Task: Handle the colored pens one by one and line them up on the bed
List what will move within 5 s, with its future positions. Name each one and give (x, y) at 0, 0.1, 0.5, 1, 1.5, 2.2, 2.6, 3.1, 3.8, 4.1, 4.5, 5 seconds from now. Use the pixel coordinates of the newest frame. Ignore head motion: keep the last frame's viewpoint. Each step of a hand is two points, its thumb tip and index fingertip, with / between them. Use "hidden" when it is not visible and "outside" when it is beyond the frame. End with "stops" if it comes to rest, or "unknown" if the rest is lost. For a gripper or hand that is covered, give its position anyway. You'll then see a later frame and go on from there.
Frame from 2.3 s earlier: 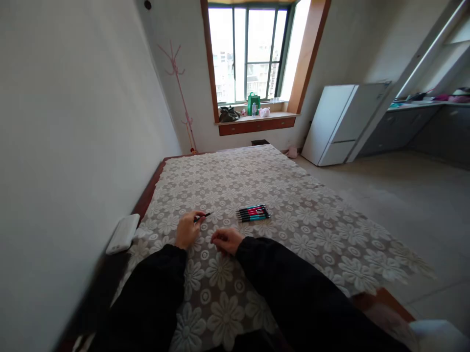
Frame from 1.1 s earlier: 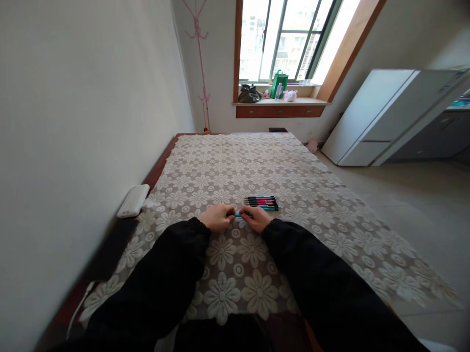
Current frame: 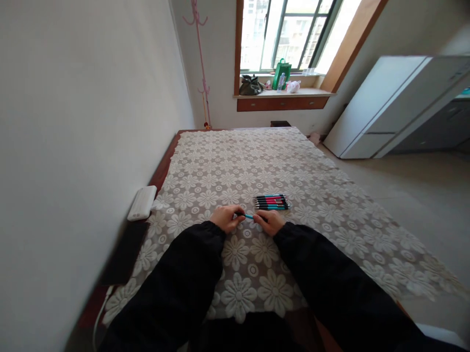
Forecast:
blue and black pen: (248, 216) (248, 215) (247, 210) (247, 216) (244, 207) (248, 215) stops
left hand: (242, 218)/(243, 215) (242, 218)/(243, 214) (240, 214)/(241, 212) (241, 219)/(241, 217) (239, 210)/(236, 215) (241, 218)/(241, 216) (240, 217)/(236, 226) (242, 218)/(239, 225) stops
right hand: (251, 216)/(254, 224) (252, 215)/(254, 223) (252, 211)/(258, 217) (252, 216)/(264, 224) (249, 205)/(257, 215) (253, 216)/(262, 221) (252, 219)/(258, 222) (251, 218)/(257, 223) (250, 221)/(253, 219) (250, 222)/(253, 218) (250, 222)/(254, 218) (251, 219)/(252, 220)

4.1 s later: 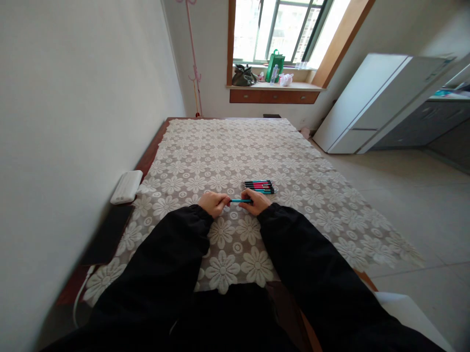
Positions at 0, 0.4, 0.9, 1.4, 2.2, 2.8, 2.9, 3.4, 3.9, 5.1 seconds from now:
left hand: (230, 199)/(228, 206) (230, 199)/(228, 207) (230, 199)/(229, 206) (233, 201)/(232, 195) (222, 194)/(228, 193) (228, 200)/(228, 196) (228, 200)/(229, 198) (229, 199)/(229, 195) (222, 194)/(224, 190) (226, 200)/(227, 200)
right hand: (238, 205)/(241, 201) (238, 205)/(242, 201) (240, 201)/(241, 203) (241, 202)/(238, 199) (245, 197)/(242, 194) (247, 195)/(243, 195) (247, 195)/(243, 196) (245, 201)/(242, 202) (245, 201)/(242, 202) (248, 205)/(245, 206)

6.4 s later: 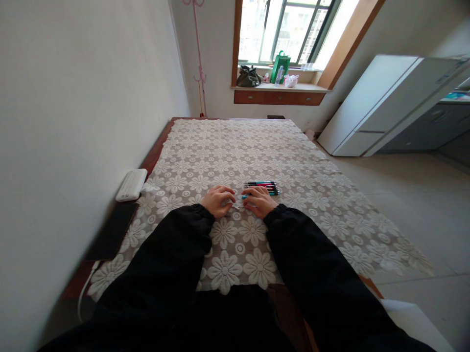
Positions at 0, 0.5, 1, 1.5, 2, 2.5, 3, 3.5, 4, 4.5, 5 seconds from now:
left hand: (231, 204)/(235, 203) (235, 210)/(235, 210) (228, 212)/(228, 210) (229, 215)/(229, 213) (228, 210)/(228, 210) (227, 204)/(226, 204) (222, 197)/(228, 196) (225, 198)/(227, 197) (223, 198)/(228, 193) (227, 203)/(231, 201) (228, 204)/(228, 204)
right hand: (244, 206)/(244, 206) (245, 206)/(243, 207) (247, 204)/(245, 206) (247, 203)/(245, 204) (247, 203)/(245, 203) (247, 202)/(246, 203) (250, 196)/(249, 197) (249, 198)/(248, 198) (249, 200)/(248, 198) (247, 207)/(246, 205) (248, 204)/(248, 204)

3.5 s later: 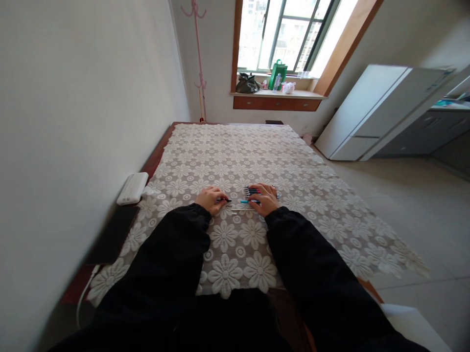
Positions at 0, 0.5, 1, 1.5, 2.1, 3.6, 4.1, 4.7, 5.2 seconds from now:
left hand: (225, 202)/(227, 201) (223, 202)/(228, 197) (227, 207)/(231, 205) (229, 208)/(229, 208) (234, 209)/(234, 208) (228, 206)/(230, 204) (231, 206)/(232, 204) (230, 204)/(233, 202) (232, 206)/(236, 205)

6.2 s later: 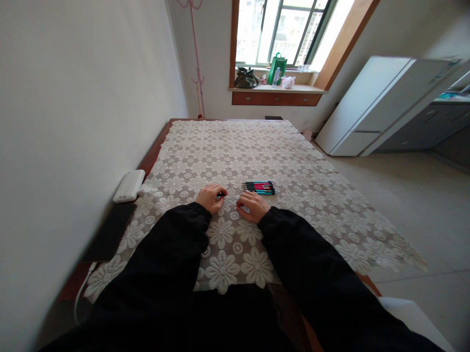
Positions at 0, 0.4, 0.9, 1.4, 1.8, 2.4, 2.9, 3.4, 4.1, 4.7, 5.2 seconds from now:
left hand: (223, 198)/(227, 196) (222, 198)/(227, 195) (223, 196)/(231, 196) (224, 198)/(231, 198) (225, 199)/(232, 198) (225, 200)/(232, 198) (229, 204)/(236, 201) (236, 206)/(238, 201) (238, 206)/(237, 203) stops
right hand: (237, 207)/(238, 208) (245, 203)/(243, 201) (245, 201)/(243, 203) (245, 198)/(244, 197) (244, 198)/(246, 198) (243, 200)/(243, 199) (241, 203)/(242, 201) (240, 204)/(242, 203) (239, 205)/(238, 205) (239, 206)/(238, 205) (244, 200)/(242, 197)

